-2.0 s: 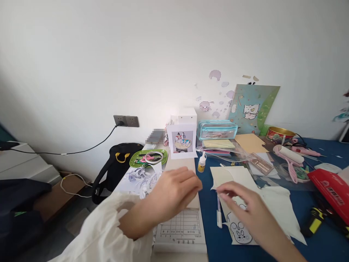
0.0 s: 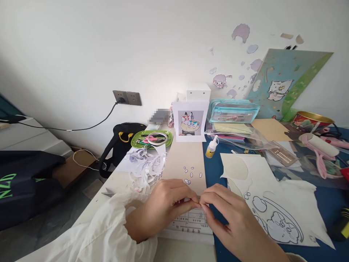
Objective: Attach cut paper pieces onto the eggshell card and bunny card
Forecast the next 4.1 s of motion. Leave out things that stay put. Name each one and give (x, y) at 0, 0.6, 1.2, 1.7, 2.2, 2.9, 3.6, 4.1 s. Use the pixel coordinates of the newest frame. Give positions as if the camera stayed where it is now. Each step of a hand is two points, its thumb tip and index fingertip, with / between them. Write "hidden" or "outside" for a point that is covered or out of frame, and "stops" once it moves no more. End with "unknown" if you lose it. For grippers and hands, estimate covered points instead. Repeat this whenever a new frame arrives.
left hand: (199, 202)/(198, 207) (198, 202)/(197, 206) (194, 199)/(198, 203) (186, 195)/(189, 201) (187, 192)/(189, 198) (251, 152)/(248, 143) (241, 150)/(236, 142) (239, 147)/(235, 139)
right hand: (208, 204)/(201, 212) (206, 202)/(201, 211) (236, 176)/(233, 191) (248, 156)/(242, 150) (236, 141)/(232, 139) (241, 137)/(240, 133) (246, 139)/(242, 127) (247, 139)/(240, 128)

